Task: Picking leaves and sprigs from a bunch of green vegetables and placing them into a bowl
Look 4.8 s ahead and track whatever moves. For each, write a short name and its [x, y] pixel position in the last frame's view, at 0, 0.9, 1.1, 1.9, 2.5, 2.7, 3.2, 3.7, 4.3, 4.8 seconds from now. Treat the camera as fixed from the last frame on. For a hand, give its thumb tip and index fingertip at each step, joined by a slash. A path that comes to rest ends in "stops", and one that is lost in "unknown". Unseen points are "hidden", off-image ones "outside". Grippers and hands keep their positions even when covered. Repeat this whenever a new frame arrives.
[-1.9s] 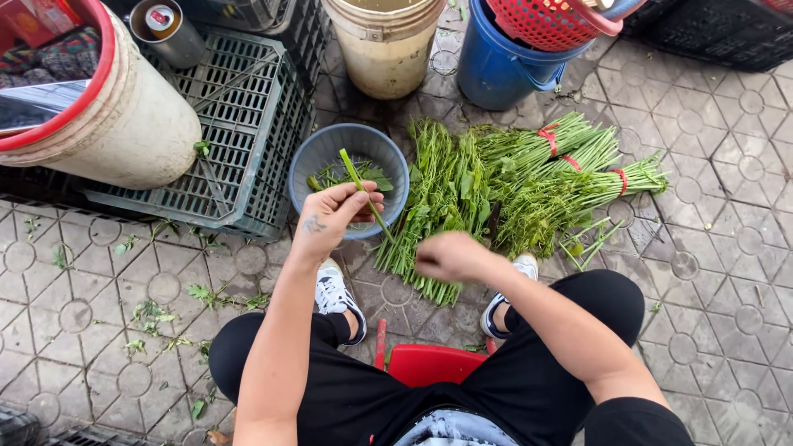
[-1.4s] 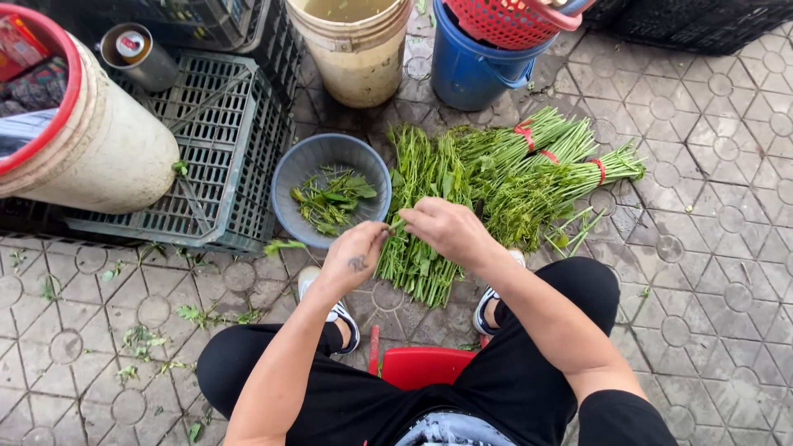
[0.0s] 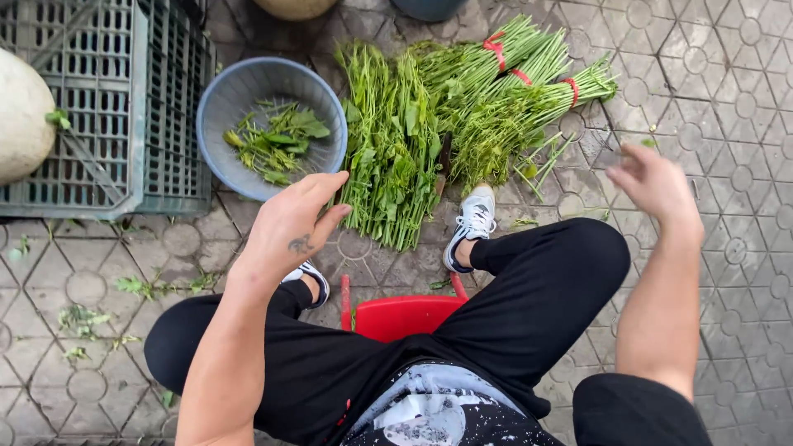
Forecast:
long leafy green shoot with tendrils: hidden hidden [434, 143] [412, 96] [281, 69] [262, 76] [276, 140] [284, 159] [261, 162] [265, 157]
left hand: [345, 209]/[344, 174] [329, 202]/[327, 171] [337, 193]/[336, 160] [352, 155]/[365, 136] [295, 127]/[299, 118] [269, 117]/[272, 109] [272, 147]/[273, 143] [274, 164]/[281, 166] [245, 174]/[258, 186] [252, 165]/[265, 176]
right hand: [603, 172]/[617, 149] [400, 195]/[405, 199] [442, 160]/[446, 167] [399, 239]/[403, 233] [384, 205]/[378, 185] [402, 140]/[393, 121] [359, 113]/[346, 104] [366, 91]/[357, 85] [375, 74]/[368, 59] [396, 63]/[392, 58]

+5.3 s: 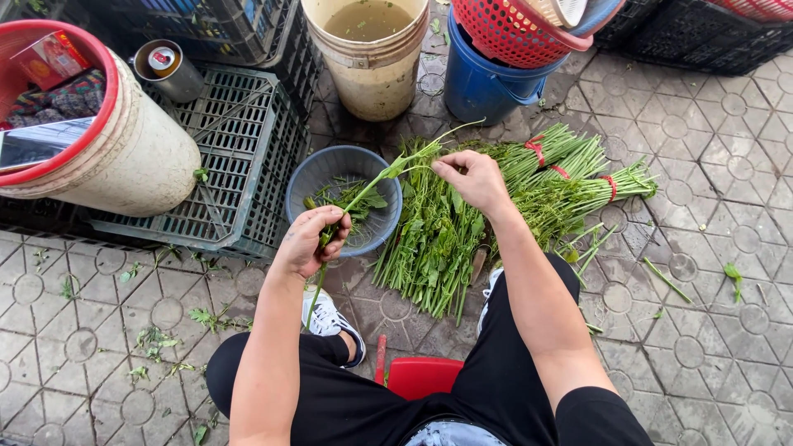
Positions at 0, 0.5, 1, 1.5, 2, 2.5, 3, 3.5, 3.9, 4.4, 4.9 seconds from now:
long leafy green shoot with tendrils: [354, 202] [358, 203] [356, 206] [367, 209] [361, 209] [362, 211] [362, 212] [355, 218] [341, 213] [351, 218] [299, 207]
left hand: [340, 212]/[346, 222] [340, 215]/[347, 226] [344, 216]/[350, 225] [355, 215]/[357, 212] [352, 212]/[354, 209] [353, 213]/[354, 211] [354, 217]/[353, 214] [348, 223]/[348, 220] [333, 214]/[334, 213] [347, 222]/[344, 221] [291, 214]/[291, 213]
right hand: [437, 167]/[436, 166] [436, 158]/[437, 162] [569, 178]/[574, 179] [484, 165]/[479, 158] [414, 205]/[410, 205] [413, 205]/[410, 204] [411, 188]/[408, 190] [403, 186]/[398, 189] [398, 213]/[395, 213] [425, 179]/[420, 181] [533, 127]/[534, 129]

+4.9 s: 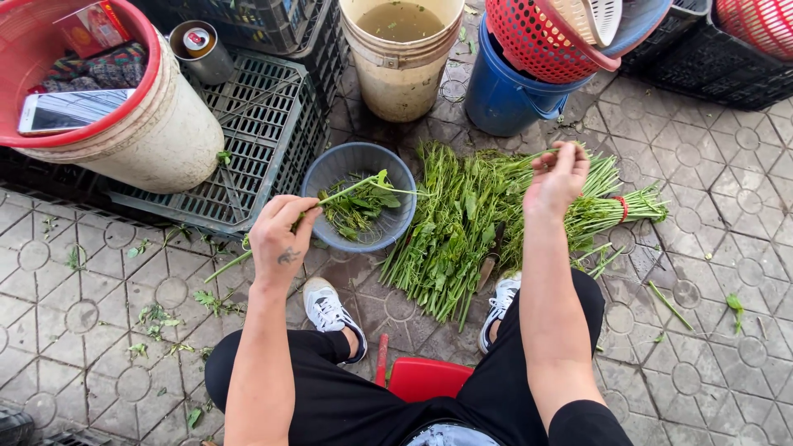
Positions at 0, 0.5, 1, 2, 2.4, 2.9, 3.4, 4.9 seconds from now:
long leafy green shoot with tendrils: [327, 199] [355, 206] [405, 214] [380, 197] [417, 208] [412, 221] [377, 214] [388, 190]
left hand: [318, 206]/[319, 204] [347, 208]/[348, 205] [407, 235]/[410, 217] [383, 195]/[379, 178] [415, 220]/[415, 203] [406, 229]/[409, 220] [379, 228]/[383, 223] [387, 206]/[388, 203]
right hand: [562, 141]/[564, 143] [415, 198]/[412, 193] [413, 213]/[411, 217] [412, 245]/[401, 244] [427, 212]/[423, 212] [424, 206]/[421, 201] [540, 125]/[538, 122] [450, 240]/[443, 233]

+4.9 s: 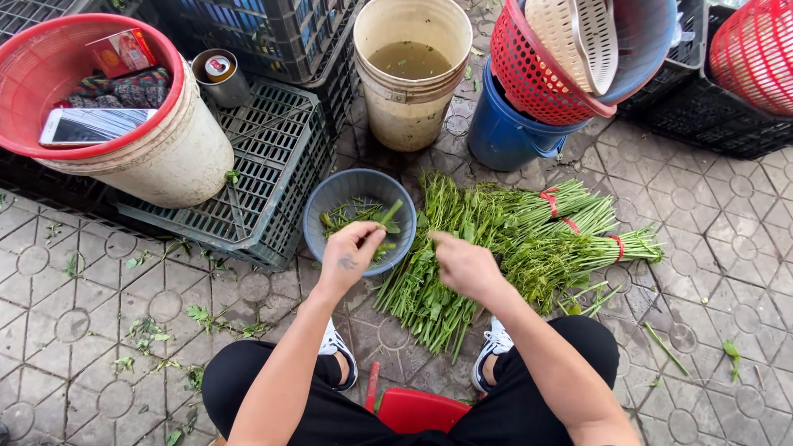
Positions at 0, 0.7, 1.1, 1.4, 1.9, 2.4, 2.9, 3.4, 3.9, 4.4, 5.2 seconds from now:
long leafy green shoot with tendrils: [387, 218] [397, 247] [406, 229] [395, 226] [386, 218] [404, 233] [407, 230] [388, 217] [387, 215] [400, 256] [422, 229]
left hand: [385, 233]/[386, 230] [401, 253]/[394, 226] [392, 248]/[396, 238] [387, 242]/[391, 237] [378, 238]/[379, 229] [393, 247]/[396, 240] [395, 246]/[398, 241] [384, 235]/[388, 236] [377, 231]/[383, 239] [395, 259]/[389, 269] [415, 240]/[415, 250]
right hand: [446, 270]/[439, 262] [416, 249]/[423, 245] [441, 215]/[436, 211] [505, 179]/[505, 172] [422, 200]/[422, 187] [439, 208]/[437, 209] [437, 207]/[440, 197] [387, 286]/[394, 288] [440, 260]/[444, 253] [422, 255]/[422, 253] [450, 207]/[448, 204]

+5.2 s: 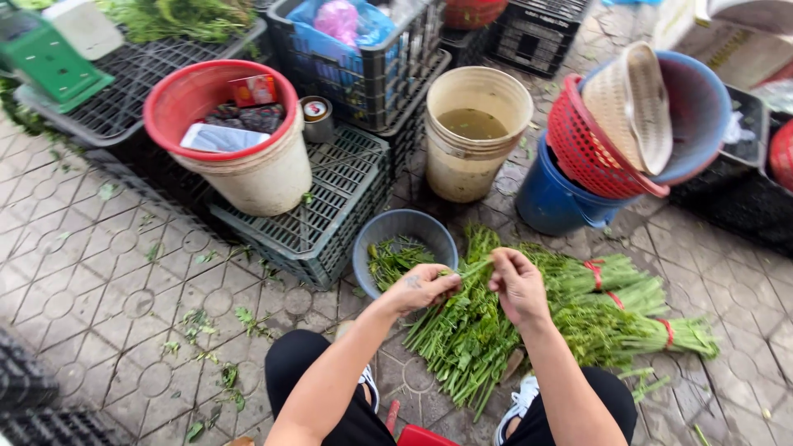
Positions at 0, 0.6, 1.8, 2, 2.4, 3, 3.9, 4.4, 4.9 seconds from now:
long leafy green shoot with tendrils: [468, 270] [426, 225] hidden hidden hidden hidden hidden hidden hidden
long leafy green shoot: hidden hidden hidden [508, 374] [511, 332] [636, 279] [475, 253] [472, 291] [484, 285]
left hand: [460, 279]/[458, 288] [416, 256]/[423, 240] [435, 278]/[434, 257] [425, 291]/[427, 269] [435, 293]/[439, 271] [463, 295]/[467, 280] [452, 253]/[462, 255] [440, 292]/[444, 289] [449, 279]/[469, 274]
right hand: [497, 255]/[496, 252] [485, 238]/[485, 228] [499, 374]/[499, 378] [485, 382]/[487, 386] [497, 332]/[500, 343] [596, 347]/[602, 349] [537, 272]/[536, 258] [540, 252]/[527, 241] [562, 257]/[557, 244]

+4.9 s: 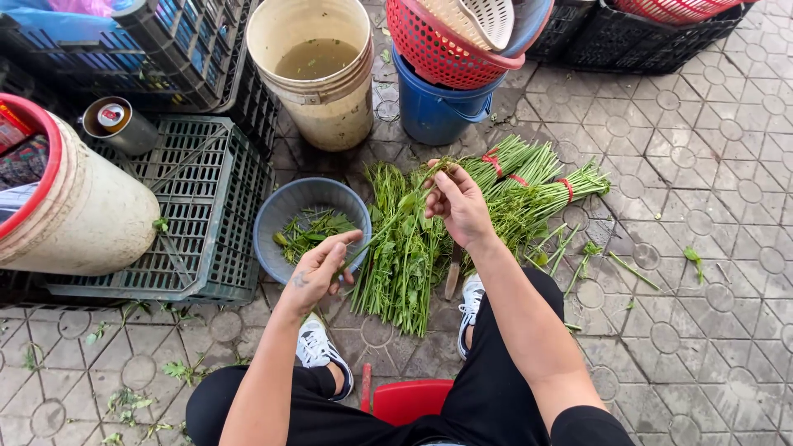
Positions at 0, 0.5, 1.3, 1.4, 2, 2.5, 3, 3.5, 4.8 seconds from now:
long leafy green shoot: [378, 238] [386, 241] [376, 257] [379, 263] [361, 261] [374, 273] [376, 262] [361, 248] [320, 243]
left hand: [342, 249]/[360, 233] [399, 261]/[401, 242] [369, 269]/[371, 279] [370, 273]/[371, 283] [354, 271]/[360, 286] [369, 273]/[373, 289] [377, 279]/[383, 271] [360, 253]/[359, 250] [321, 259]/[316, 256]
right hand: [439, 176]/[431, 164] [391, 221]/[387, 223] [393, 249]/[390, 249] [394, 249]/[394, 252] [506, 238]/[511, 221] [408, 232]/[408, 238] [410, 240]/[402, 232] [421, 208]/[416, 193] [334, 230]/[335, 227]

